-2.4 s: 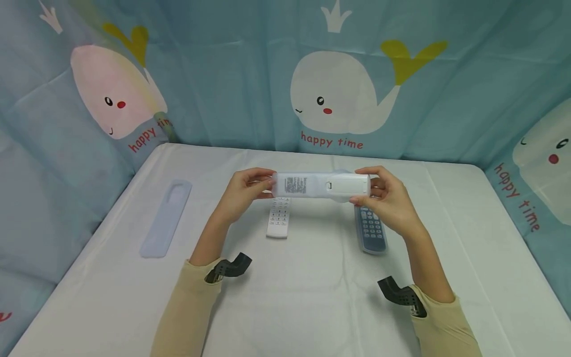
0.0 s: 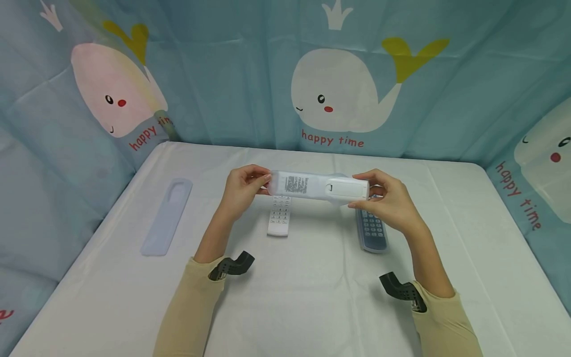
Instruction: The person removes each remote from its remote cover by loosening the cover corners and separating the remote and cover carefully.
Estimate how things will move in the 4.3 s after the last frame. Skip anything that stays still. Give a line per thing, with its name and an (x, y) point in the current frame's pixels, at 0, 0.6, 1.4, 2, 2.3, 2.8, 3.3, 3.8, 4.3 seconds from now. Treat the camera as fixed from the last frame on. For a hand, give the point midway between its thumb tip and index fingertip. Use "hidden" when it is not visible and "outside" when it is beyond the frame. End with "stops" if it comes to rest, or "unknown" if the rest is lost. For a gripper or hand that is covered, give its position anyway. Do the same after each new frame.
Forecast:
left hand: (264, 176) (264, 177) (263, 177) (275, 181) (275, 181) (273, 182) stops
right hand: (348, 192) (351, 192) (356, 192) (354, 192) (355, 192) (356, 192) (356, 192) stops

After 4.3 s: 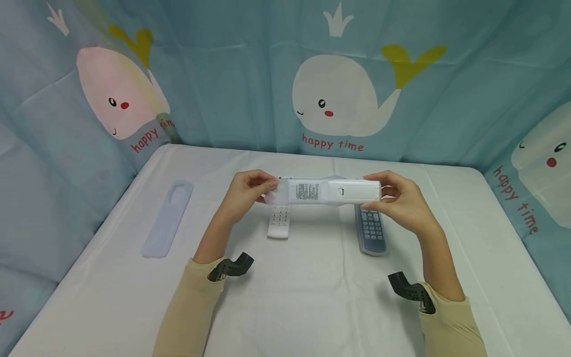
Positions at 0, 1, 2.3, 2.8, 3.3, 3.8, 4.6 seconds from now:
white remote control: (335, 191) (337, 190) (342, 189) (343, 189) (343, 188) (347, 188) (347, 189)
translucent silicone remote cover: (309, 191) (306, 190) (301, 189) (298, 189) (295, 188) (290, 188) (290, 195)
left hand: (271, 183) (266, 182) (262, 181) (260, 180) (257, 181) (252, 182) (257, 191)
right hand: (361, 194) (365, 193) (369, 192) (370, 192) (369, 192) (373, 191) (372, 187)

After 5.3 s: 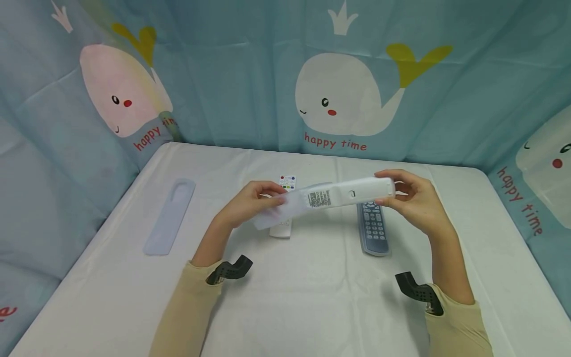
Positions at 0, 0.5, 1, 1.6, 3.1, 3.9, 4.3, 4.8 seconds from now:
white remote control: (348, 192) (347, 192) (341, 191) (335, 193) (327, 222) (325, 223) (327, 215) (328, 211)
translucent silicone remote cover: (293, 205) (293, 206) (289, 202) (284, 201) (302, 186) (288, 174) (267, 159) (254, 166)
left hand: (280, 199) (285, 200) (283, 194) (279, 190) (280, 182) (261, 171) (251, 166) (238, 164)
right hand: (372, 190) (371, 190) (368, 188) (363, 185) (325, 217) (326, 226) (326, 220) (328, 213)

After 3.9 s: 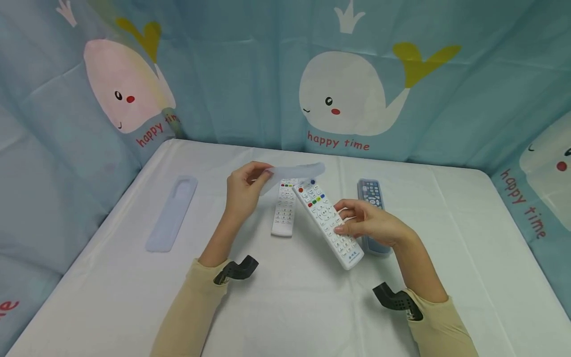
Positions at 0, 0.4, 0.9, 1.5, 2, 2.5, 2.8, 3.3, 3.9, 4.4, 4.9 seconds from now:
white remote control: (328, 222) (331, 215) (331, 210) (330, 207) (329, 207) (326, 209) stops
translucent silicone remote cover: (292, 173) (272, 158) (258, 164) (237, 177) (226, 191) (218, 203) (216, 206) (213, 210) stops
left hand: (265, 170) (255, 165) (242, 162) (222, 172) (210, 184) (203, 197) (198, 204) (194, 210) (193, 213) (191, 213) (190, 208)
right hand: (329, 225) (329, 219) (331, 213) (330, 209) (329, 210) (327, 211) (327, 211) (327, 212) (328, 211) (328, 208) (329, 206)

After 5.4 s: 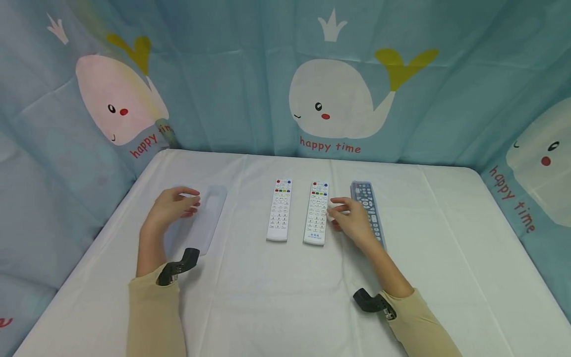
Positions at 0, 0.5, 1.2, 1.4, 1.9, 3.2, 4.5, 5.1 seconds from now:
left hand: (190, 196) (200, 179) (244, 170) (263, 168) (304, 173) (353, 206) (355, 201) (356, 196)
right hand: (325, 206) (333, 200) (354, 189) (360, 187) (374, 183) (373, 196) (376, 191) (376, 188)

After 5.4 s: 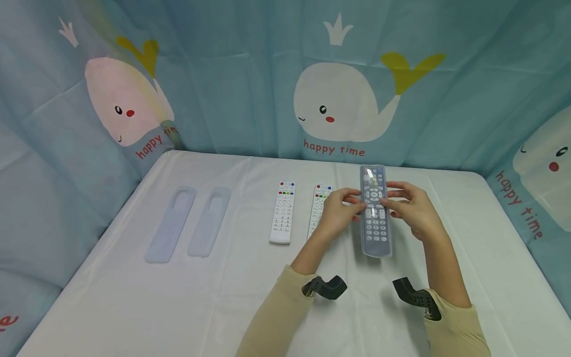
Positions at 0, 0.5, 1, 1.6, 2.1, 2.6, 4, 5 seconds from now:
black remote in translucent cover: (375, 210) (374, 207) (376, 198) (374, 204) (372, 203) (371, 203) (369, 207) (370, 209)

